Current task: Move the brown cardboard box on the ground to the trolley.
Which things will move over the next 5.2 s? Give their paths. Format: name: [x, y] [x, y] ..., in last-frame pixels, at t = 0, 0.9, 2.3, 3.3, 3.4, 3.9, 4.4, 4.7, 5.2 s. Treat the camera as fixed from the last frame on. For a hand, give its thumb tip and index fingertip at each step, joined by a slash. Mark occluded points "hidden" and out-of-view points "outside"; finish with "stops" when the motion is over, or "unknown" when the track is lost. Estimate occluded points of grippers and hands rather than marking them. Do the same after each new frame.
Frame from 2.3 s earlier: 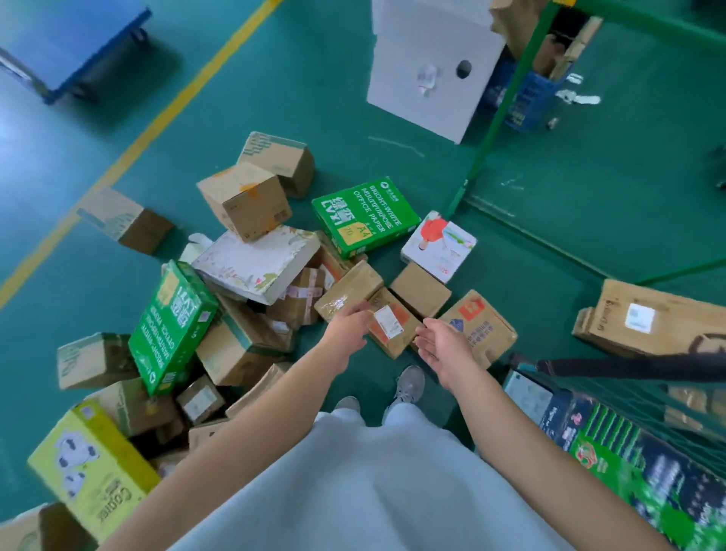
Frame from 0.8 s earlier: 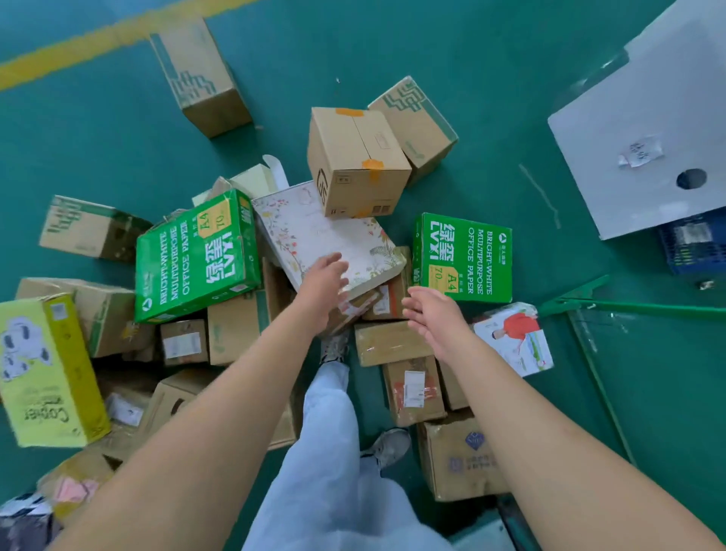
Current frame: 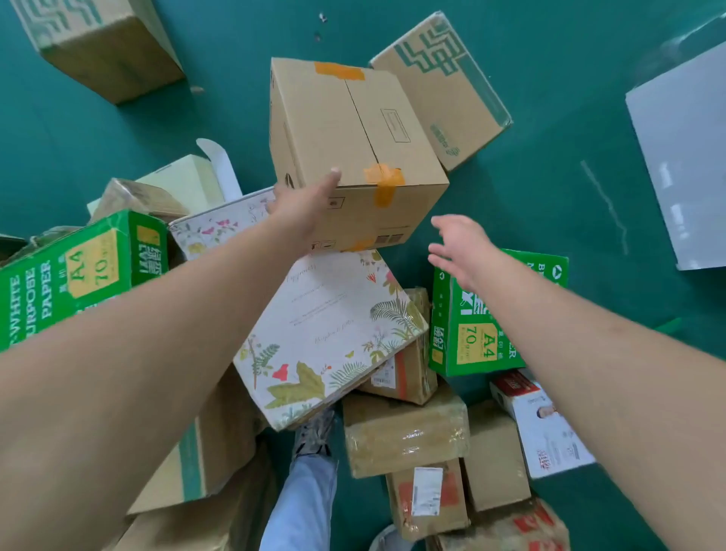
brown cardboard box with orange tape: [352, 153] [353, 278] hidden hidden hidden outside outside outside outside
left hand: [338, 162]/[281, 182] [271, 308]/[254, 305] unknown
right hand: [436, 223]/[436, 223] [428, 280]/[476, 268] unknown

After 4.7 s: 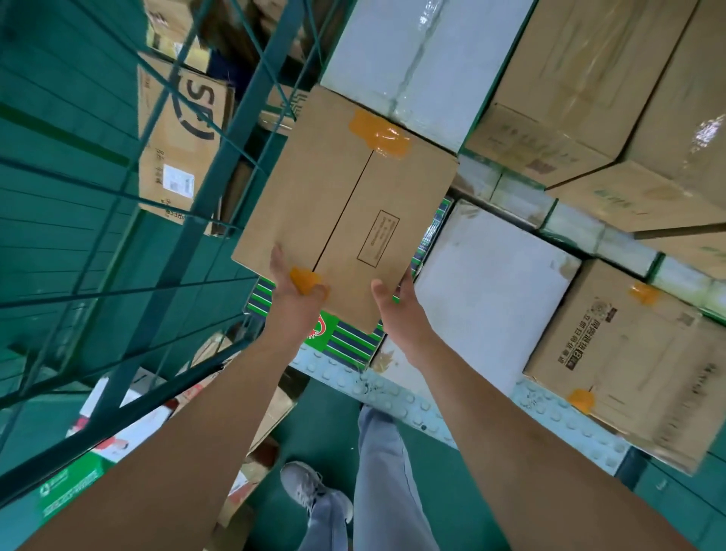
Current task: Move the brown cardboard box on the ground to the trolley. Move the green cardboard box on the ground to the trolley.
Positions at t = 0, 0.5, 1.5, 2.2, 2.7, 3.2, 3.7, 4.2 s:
brown cardboard box with orange tape: [347, 204] [350, 205] [342, 219] stops
left hand: [321, 288]/[273, 247] [282, 312]/[262, 277] outside outside outside outside outside outside
right hand: [375, 281]/[399, 257] [364, 303]/[380, 315] outside outside outside outside outside outside

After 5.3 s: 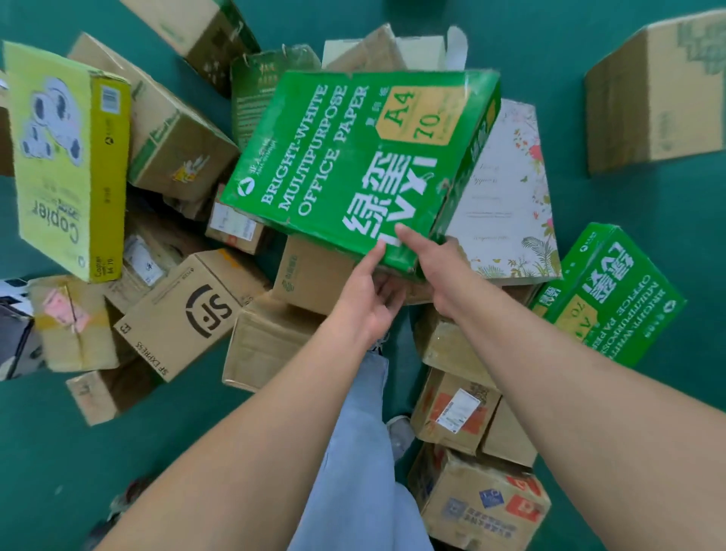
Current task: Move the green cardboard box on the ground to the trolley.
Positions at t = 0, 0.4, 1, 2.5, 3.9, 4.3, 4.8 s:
green A4 office paper box: [363, 165] [336, 258] outside outside outside outside outside
left hand: [390, 246]/[399, 259] [267, 334]/[301, 336] outside outside outside outside outside
right hand: [394, 227]/[429, 239] [452, 400]/[439, 392] outside outside outside outside outside

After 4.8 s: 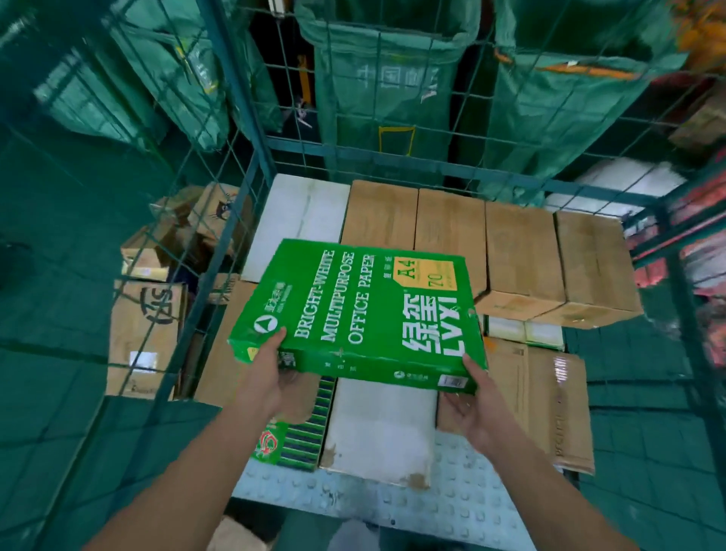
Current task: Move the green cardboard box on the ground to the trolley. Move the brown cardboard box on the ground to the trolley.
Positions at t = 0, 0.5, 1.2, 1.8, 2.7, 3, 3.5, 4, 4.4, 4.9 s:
green A4 office paper box: [361, 312] [332, 218] [328, 229] stops
brown Sam's Club cardboard box: [235, 536] [235, 536] [235, 536] [235, 536] [235, 536] [235, 536] [235, 536] [235, 536] [235, 536] [213, 547]
left hand: [292, 334]/[301, 340] [275, 234]/[280, 250] [305, 275]/[297, 278] [304, 507]/[317, 507] outside outside outside outside outside outside
right hand: [459, 360]/[451, 365] [408, 247]/[407, 260] [388, 282]/[397, 278] [384, 493]/[376, 505] outside outside outside outside outside outside/[258, 544]

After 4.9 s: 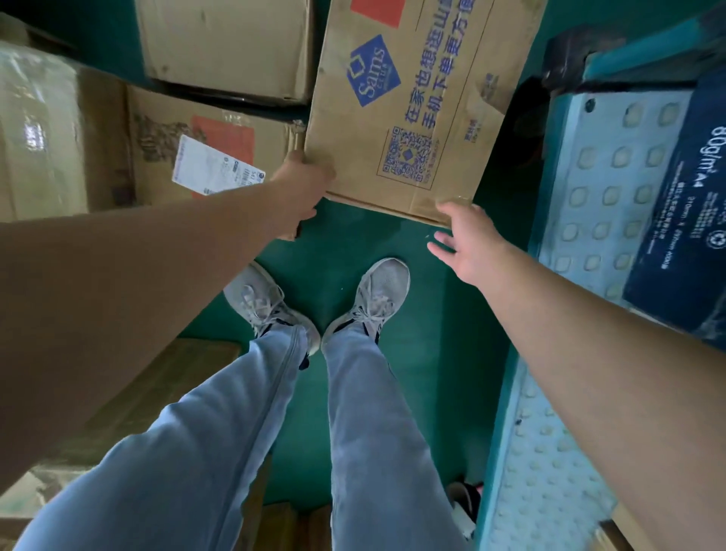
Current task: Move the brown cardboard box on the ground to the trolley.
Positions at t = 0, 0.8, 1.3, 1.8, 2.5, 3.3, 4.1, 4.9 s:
brown Sam's Club cardboard box: [414, 100] [413, 438] hidden hidden hidden outside outside outside

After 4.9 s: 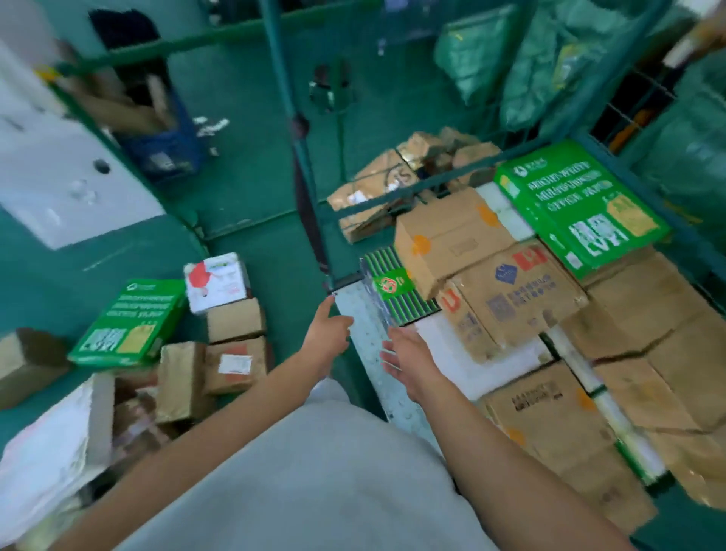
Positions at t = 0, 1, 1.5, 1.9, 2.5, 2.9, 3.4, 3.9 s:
left hand: [348, 329]/[339, 300] [6, 413]/outside outside outside outside outside outside [5, 532]/[8, 535]
right hand: [389, 331]/[386, 333] [49, 378]/[50, 384] outside outside [12, 514]/[37, 504] [61, 541]/[79, 531] outside [9, 492]/[19, 490]

